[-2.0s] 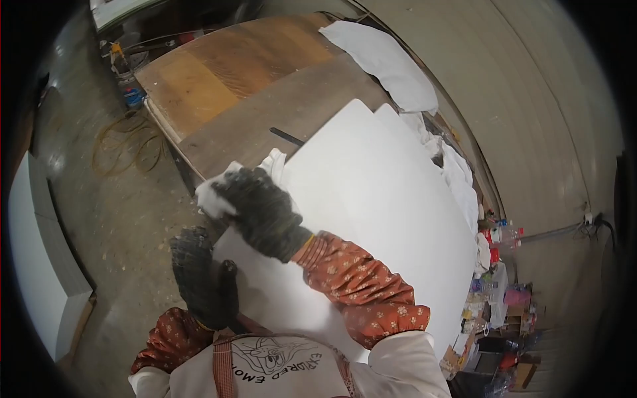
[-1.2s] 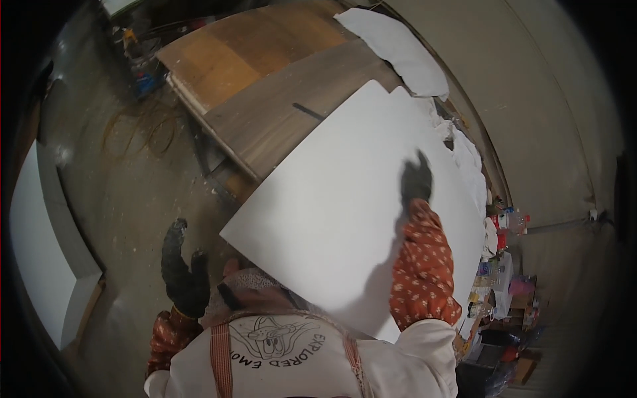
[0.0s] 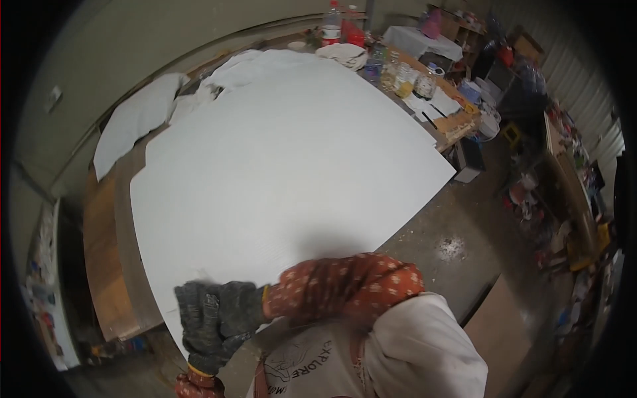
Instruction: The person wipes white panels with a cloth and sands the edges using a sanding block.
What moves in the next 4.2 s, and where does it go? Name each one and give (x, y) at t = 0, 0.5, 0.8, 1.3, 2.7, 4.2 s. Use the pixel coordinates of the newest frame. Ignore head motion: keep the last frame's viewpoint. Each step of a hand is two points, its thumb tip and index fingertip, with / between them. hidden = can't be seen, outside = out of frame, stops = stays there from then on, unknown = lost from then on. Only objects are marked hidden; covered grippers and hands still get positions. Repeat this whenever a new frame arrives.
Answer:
white wiping cloth: (199, 283) (138, 213) (222, 120) (353, 144) (373, 202) (380, 198)
gray sanding block: hidden (378, 116) (378, 116) (378, 116) (391, 109) (313, 79)
left hand: (247, 331)/(213, 295) (143, 204)/(125, 213) (240, 111)/(214, 111) (371, 169)/(367, 146) (377, 206)/(374, 188) (387, 208)/(386, 191)
right hand: (207, 317)/(197, 288) (438, 233)/(442, 224) (429, 233)/(430, 223) (433, 195)/(431, 187) (389, 124)/(382, 107) (306, 90)/(302, 83)

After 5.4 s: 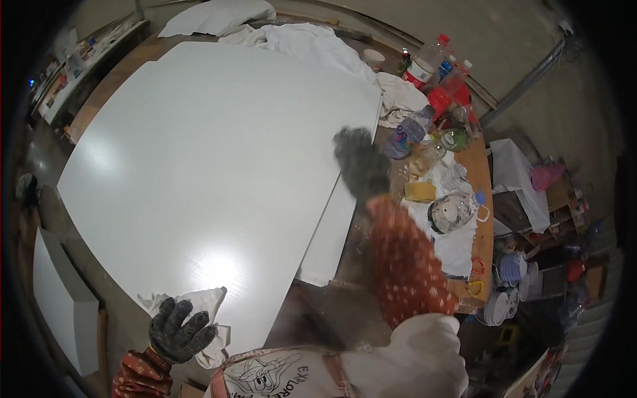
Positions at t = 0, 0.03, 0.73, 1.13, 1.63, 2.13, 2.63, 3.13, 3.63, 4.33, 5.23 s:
white wiping cloth: (199, 318) (204, 317) (207, 314) (209, 313) (207, 316) (206, 317) (207, 312) (209, 311) (213, 304) stops
gray sanding block: (350, 141) (371, 132) (356, 141) (359, 146) (329, 194) (327, 182) (313, 231) (298, 279) (324, 242) (347, 142) (309, 246)
left hand: (203, 332)/(212, 325) (205, 331)/(215, 324) (208, 326)/(217, 319) (208, 326)/(217, 319) (207, 326)/(217, 319) (207, 326)/(217, 320) (209, 323)/(218, 316) (208, 319)/(219, 313) (212, 313)/(224, 304) (216, 316)/(225, 309) (217, 317)/(226, 310)
right hand: (338, 161)/(342, 148) (349, 145)/(353, 134) (338, 163)/(338, 154) (338, 168)/(337, 155) (330, 201)/(330, 186) (328, 200)/(328, 186) (311, 270)/(297, 250) (302, 294)/(294, 269) (313, 281)/(310, 250) (334, 164)/(332, 145) (311, 257)/(301, 242)

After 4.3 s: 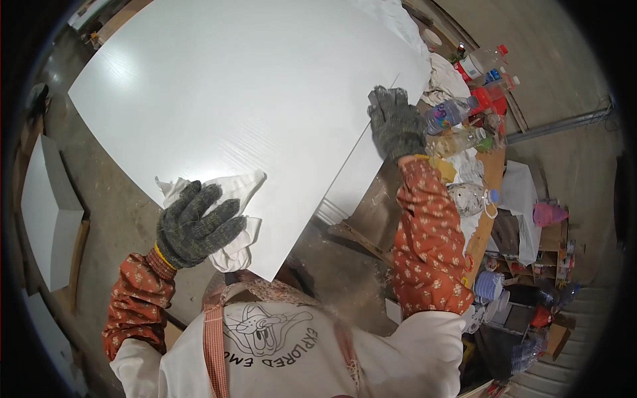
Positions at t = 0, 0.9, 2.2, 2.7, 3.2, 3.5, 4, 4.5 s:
white wiping cloth: (225, 214) (224, 213) (231, 223) (236, 224) (237, 226) (242, 230) (150, 153) (166, 142)
gray sanding block: (387, 99) (332, 178) (287, 270) (312, 259) (302, 265) (298, 267) (306, 260) (298, 237)
left hand: (222, 228)/(236, 221) (223, 230)/(237, 222) (224, 225)/(246, 215) (226, 224)/(248, 215) (225, 223)/(250, 217) (227, 222)/(257, 221) (152, 153)/(158, 139) (163, 151)/(176, 134)
right hand: (371, 114)/(373, 98) (330, 189)/(325, 173) (266, 275)/(282, 258) (281, 273)/(303, 257) (271, 272)/(296, 271) (275, 272)/(302, 265) (285, 269)/(303, 249) (278, 247)/(291, 225)

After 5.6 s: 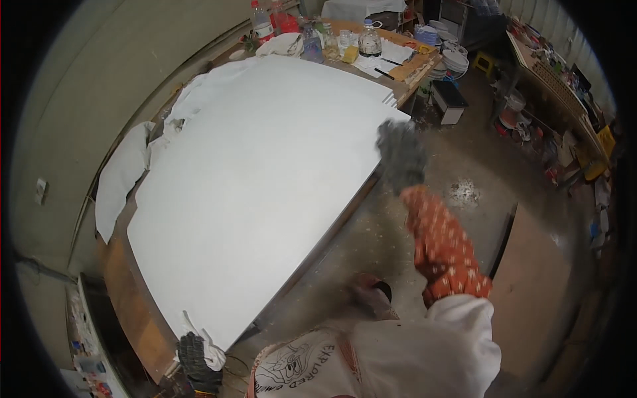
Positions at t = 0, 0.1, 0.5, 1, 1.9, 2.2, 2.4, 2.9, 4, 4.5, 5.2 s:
white wiping cloth: (204, 345) (204, 344) (201, 341) (170, 313) (180, 301) (183, 302) (179, 306) (180, 309) (186, 301) (187, 300) (179, 296)
gray sanding block: (394, 134) (373, 162) (406, 124) (400, 123) (323, 222) (366, 190) (327, 223) (305, 252) (259, 305) (259, 300) (238, 307)
left hand: (182, 349)/(189, 336) (187, 348)/(191, 336) (194, 339)/(198, 327) (175, 312)/(172, 303) (184, 308)/(172, 295) (187, 304)/(175, 293) (180, 309)/(170, 300) (184, 311)/(168, 302) (195, 303)/(175, 292) (198, 303)/(176, 291) (192, 300)/(172, 284)
right hand: (381, 142)/(384, 129) (361, 175)/(364, 158) (393, 130)/(397, 125) (387, 135)/(384, 126) (316, 238)/(315, 222) (352, 211)/(352, 188) (327, 233)/(324, 208) (314, 267)/(301, 245) (276, 324)/(248, 308) (281, 320)/(249, 308) (267, 315)/(237, 313)

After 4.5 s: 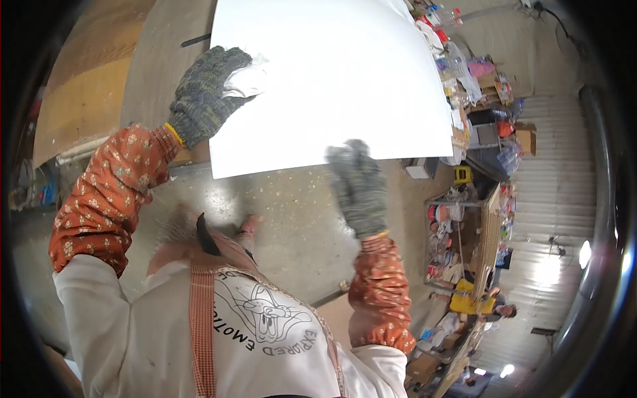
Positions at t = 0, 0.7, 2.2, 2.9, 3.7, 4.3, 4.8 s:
white wiping cloth: (246, 78) (245, 66) (256, 69) (207, 49) (143, 60) stops
gray sanding block: (346, 154) (311, 140) (252, 184) (289, 190) (268, 178) (239, 55) (228, 88)
left hand: (245, 92)/(248, 58) (253, 84)/(246, 48) (261, 88)/(264, 57) (222, 66)/(215, 33) (259, 198)/(289, 143) (230, 75)/(244, 43) (212, 114)/(239, 87)
right hand: (331, 184)/(332, 152) (324, 170)/(314, 144) (256, 192)/(232, 190) (277, 204)/(260, 192) (270, 191)/(274, 148) (329, 119)/(344, 111) (322, 116)/(340, 105)

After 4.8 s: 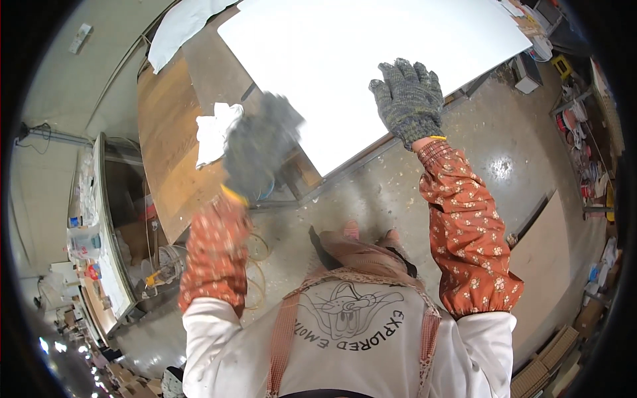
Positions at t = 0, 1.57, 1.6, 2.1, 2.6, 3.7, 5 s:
gray sanding block: (283, 114) (251, 109) (243, 103) (267, 151) (283, 184) (347, 224) (301, 111)
left hand: (287, 140)/(290, 108) (263, 122)/(244, 101) (258, 109)/(237, 91) (281, 150)/(257, 127) (290, 185)/(261, 162) (359, 233)/(326, 205) (330, 189)/(324, 178)
right hand: (378, 84)/(389, 64) (356, 96)/(363, 76) (356, 95)/(362, 76) (356, 94)/(359, 75) (357, 95)/(361, 79) (356, 167)/(346, 108) (316, 141)/(308, 107)

